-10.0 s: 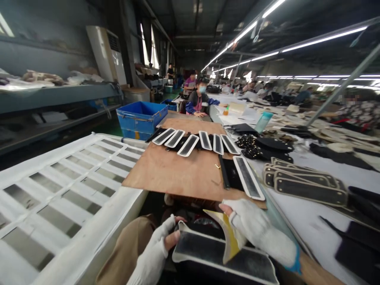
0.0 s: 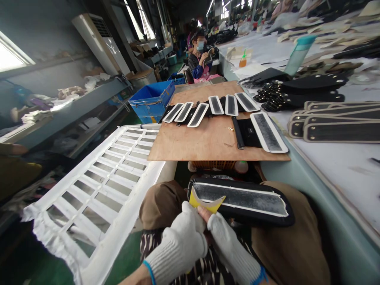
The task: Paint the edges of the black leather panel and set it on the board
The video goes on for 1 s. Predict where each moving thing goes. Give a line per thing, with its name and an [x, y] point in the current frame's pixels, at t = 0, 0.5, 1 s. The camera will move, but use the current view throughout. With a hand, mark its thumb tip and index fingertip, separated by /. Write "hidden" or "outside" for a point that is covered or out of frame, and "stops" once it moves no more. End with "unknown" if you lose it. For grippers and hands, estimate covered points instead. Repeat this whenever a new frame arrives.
yellow and cream brush: [205, 211] [218, 219] [233, 230]

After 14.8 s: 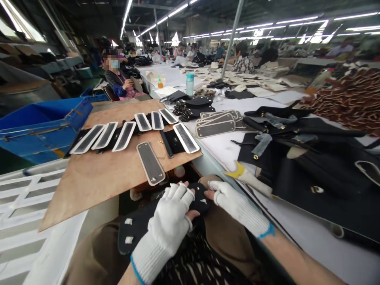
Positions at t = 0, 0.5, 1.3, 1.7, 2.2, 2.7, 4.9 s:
black bag with studded base: [160, 219] [161, 219] [159, 220] [156, 221] [156, 221] [158, 220] [171, 215]
left hand: [190, 210]/[193, 192] [198, 213]/[201, 194] [198, 213]/[202, 196] [198, 216]/[195, 193] [191, 213]/[187, 191] [200, 210]/[186, 190] [115, 239]/[120, 237]

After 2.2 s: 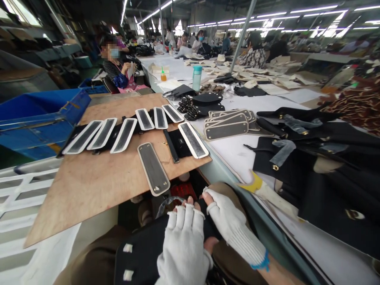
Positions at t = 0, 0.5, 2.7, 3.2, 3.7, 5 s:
black bag with studded base: [160, 245] [163, 245] [180, 244] [181, 239] [181, 239] [163, 248]
left hand: [202, 236]/[197, 206] [215, 236]/[196, 206] [110, 276]/[117, 269] unknown
right hand: [207, 192]/[203, 193] [208, 192]/[200, 196] outside/[119, 245] outside/[121, 245] outside/[123, 245] [142, 224]/[155, 221]

